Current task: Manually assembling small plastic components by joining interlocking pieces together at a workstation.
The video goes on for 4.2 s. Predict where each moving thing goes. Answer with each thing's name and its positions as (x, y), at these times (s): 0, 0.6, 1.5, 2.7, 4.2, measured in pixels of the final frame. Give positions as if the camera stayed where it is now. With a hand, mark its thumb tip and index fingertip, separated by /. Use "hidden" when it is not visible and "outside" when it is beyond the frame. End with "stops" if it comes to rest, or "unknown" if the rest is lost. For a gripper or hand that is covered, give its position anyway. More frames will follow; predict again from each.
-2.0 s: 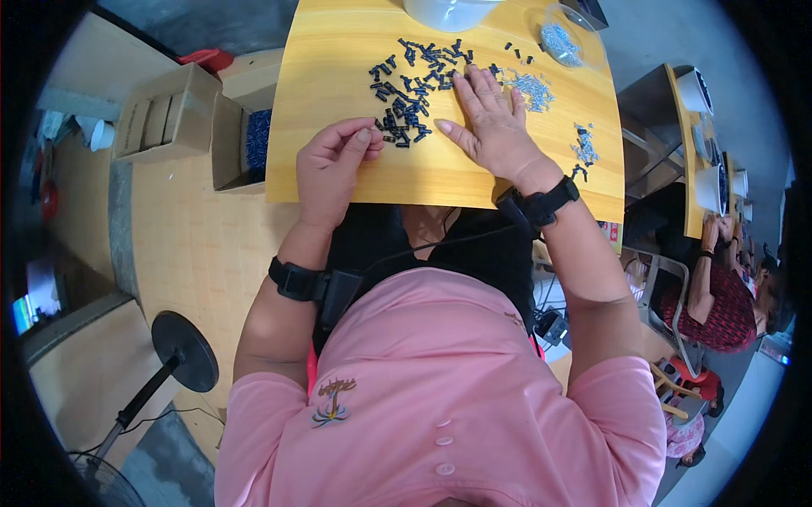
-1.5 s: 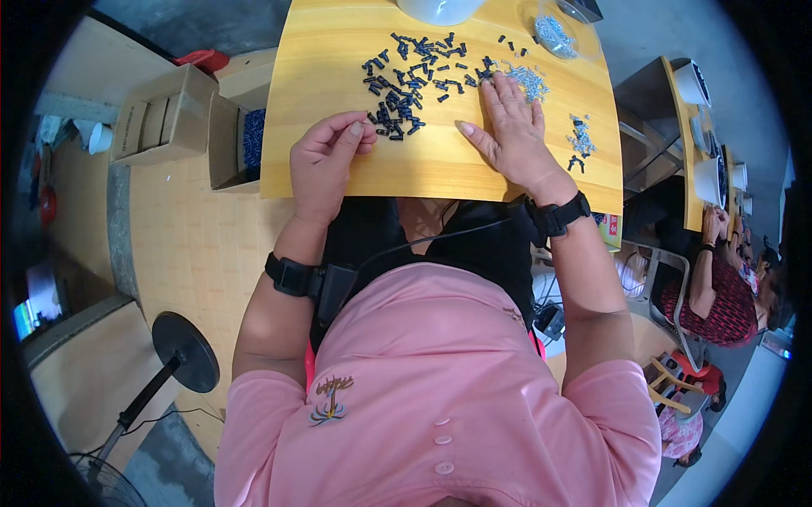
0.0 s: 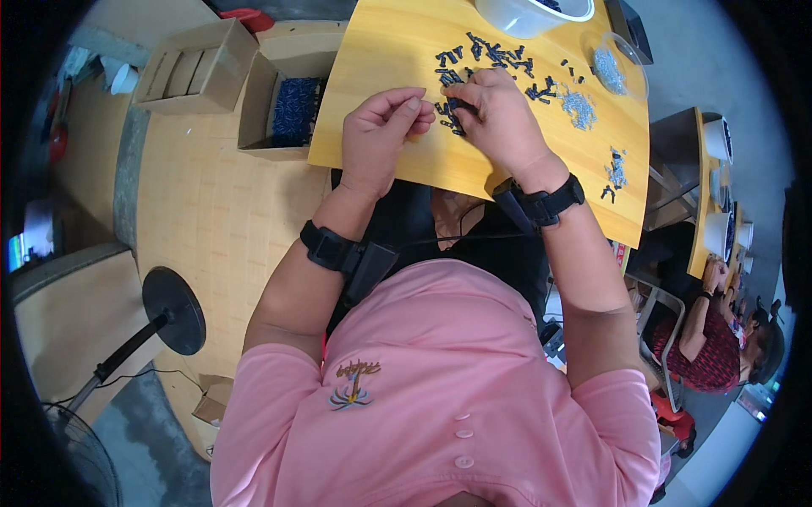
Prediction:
small dark plastic piece: hidden hidden (459, 98) (495, 175) (488, 162)
left hand: (413, 102)/(420, 91) (413, 102)/(421, 93) (416, 102)/(423, 92) (492, 189)/(493, 186) (482, 169)/(484, 165)
right hand: (466, 106)/(456, 94) (462, 101)/(463, 98) (470, 99)/(471, 91) (503, 187)/(501, 175) (556, 174)/(558, 165)

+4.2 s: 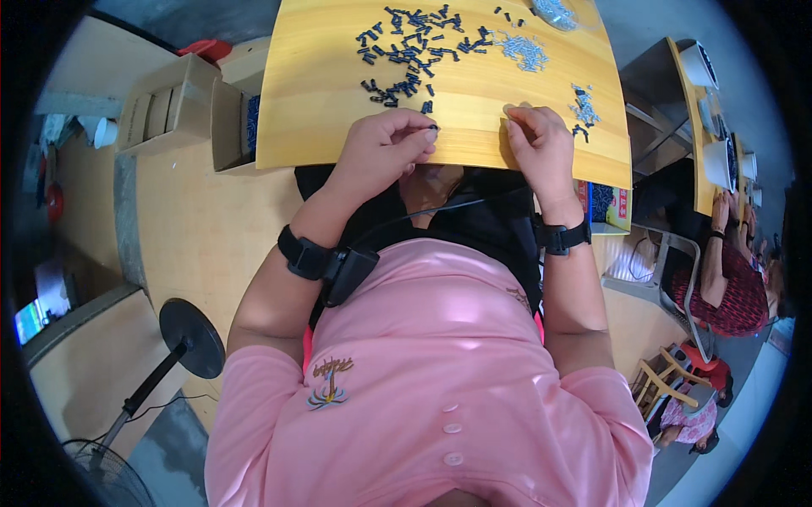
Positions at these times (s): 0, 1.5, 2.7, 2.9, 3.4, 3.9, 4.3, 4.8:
small dark plastic piece: (434, 127) (424, 126) (427, 122) (432, 122) (453, 131) (459, 133) (453, 126) (446, 125)
left hand: (427, 135)/(432, 131) (421, 134)/(428, 129) (421, 131)/(428, 127) (425, 132)/(430, 128) (448, 139)/(451, 131) (457, 143)/(458, 136) (449, 137)/(452, 131) (439, 130)/(446, 132)
right hand: (514, 124)/(514, 114) (527, 94)/(527, 89) (503, 121)/(511, 122) (493, 112)/(497, 106) (474, 125)/(467, 115) (469, 129)/(465, 123) (464, 138)/(462, 127) (448, 152)/(450, 125)

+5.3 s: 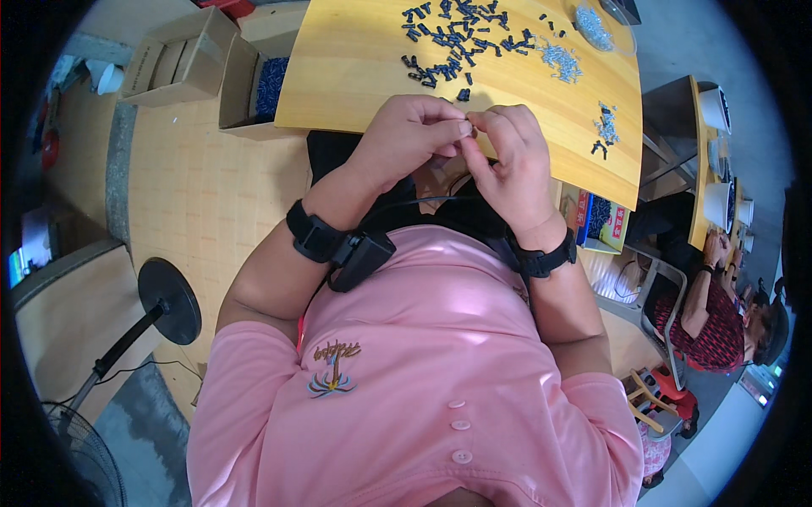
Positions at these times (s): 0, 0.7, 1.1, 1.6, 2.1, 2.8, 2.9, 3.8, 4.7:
small dark plastic piece: (468, 120) (447, 102) (447, 102) (449, 103) (488, 115) (494, 118) (493, 118) (492, 112) (494, 112)
left hand: (467, 125)/(469, 130) (437, 103)/(444, 103) (435, 101)/(443, 101) (441, 106)/(445, 105) (483, 123)/(482, 117) (490, 127)/(489, 122) (489, 126)/(489, 121) (484, 118)/(484, 114) (484, 119)/(486, 113)
right hand: (474, 138)/(477, 121) (476, 79)/(481, 75) (475, 77)/(482, 75) (510, 92)/(509, 86) (514, 112)/(510, 107) (509, 110)/(510, 116) (508, 111)/(510, 117) (504, 105)/(502, 110) (501, 110)/(499, 109)

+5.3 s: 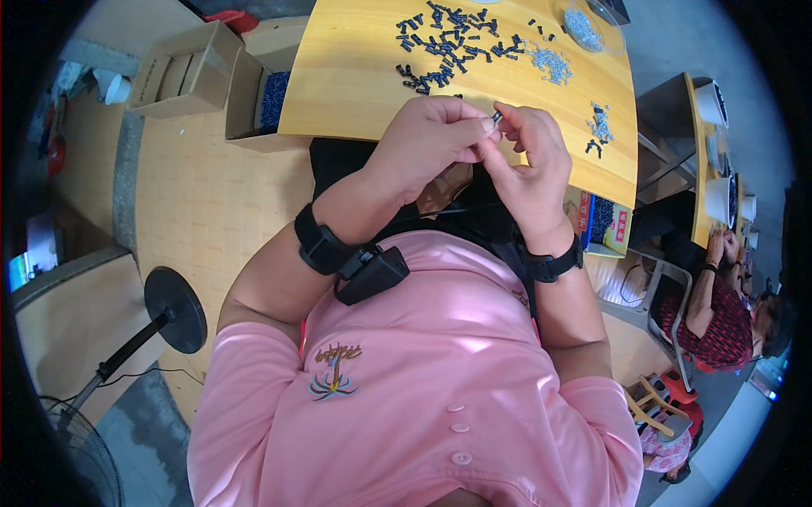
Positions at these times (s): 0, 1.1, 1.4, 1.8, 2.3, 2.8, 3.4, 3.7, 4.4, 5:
left hand: (489, 121)/(495, 127) (465, 161)/(473, 167) (469, 162)/(473, 165) (473, 158)/(474, 155) (433, 154)/(438, 163) (224, 76)/(234, 78) (355, 46)/(346, 33) (411, 35)/(398, 18) (355, 24)/(386, 22) (387, 29)/(393, 29)
right hand: (486, 141)/(501, 111) (473, 171)/(487, 167) (473, 174)/(486, 170) (477, 169)/(488, 166) (474, 169)/(490, 164) (488, 147)/(493, 147) (480, 147)/(487, 151) (478, 149)/(484, 154) (434, 45)/(438, 43) (442, 52)/(452, 50)

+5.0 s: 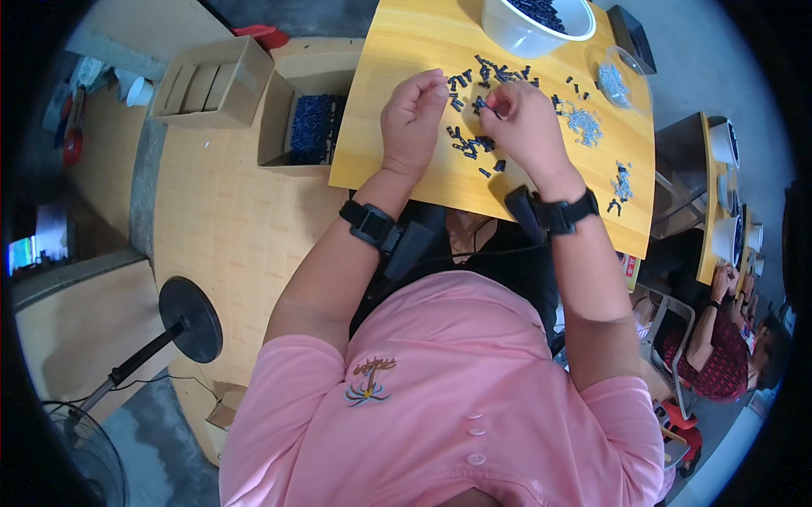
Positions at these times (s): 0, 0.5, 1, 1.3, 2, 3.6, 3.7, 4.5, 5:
small dark plastic piece: (481, 104) (525, 161) (521, 175) (522, 176) hidden (502, 177) (503, 177) (522, 194) (501, 186)
left hand: (438, 85)/(443, 84) (507, 157)/(509, 145) (515, 170)/(520, 159) (516, 173)/(520, 154) (507, 184)/(510, 184) (496, 183)/(497, 180) (496, 184)/(497, 180) (519, 203)/(519, 196) (497, 188)/(496, 184)
right hand: (488, 114)/(498, 112) (528, 174)/(540, 170) (529, 190)/(536, 176) (528, 192)/(534, 177) (519, 203)/(529, 190) (558, 167)/(556, 162) (555, 170)/(551, 164) (529, 195)/(528, 188) (507, 219)/(507, 189)

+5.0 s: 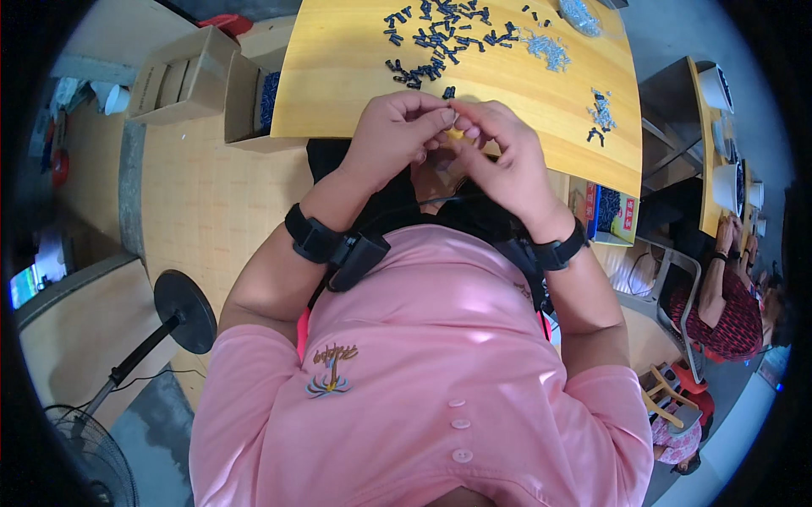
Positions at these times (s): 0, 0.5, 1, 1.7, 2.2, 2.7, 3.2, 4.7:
small dark plastic piece: (454, 114) (433, 102) (435, 103) (468, 98) (469, 101) (470, 98) (470, 98) (477, 110)
small dark plastic piece: (452, 91) (452, 91) (467, 93) (473, 118) (474, 116) (476, 112) (478, 107) (482, 105)
left hand: (447, 115)/(450, 114) (420, 98)/(426, 100) (420, 99)/(425, 100) (464, 104)/(465, 102) (463, 109)/(462, 104) (467, 108)/(467, 98) (465, 105)/(467, 100) (464, 109)/(476, 115)
right hand: (463, 147)/(457, 113) (459, 102)/(463, 85) (475, 102)/(476, 92) (484, 125)/(484, 104) (484, 121)/(481, 100) (477, 120)/(475, 112) (488, 110)/(483, 104) (490, 115)/(484, 97)

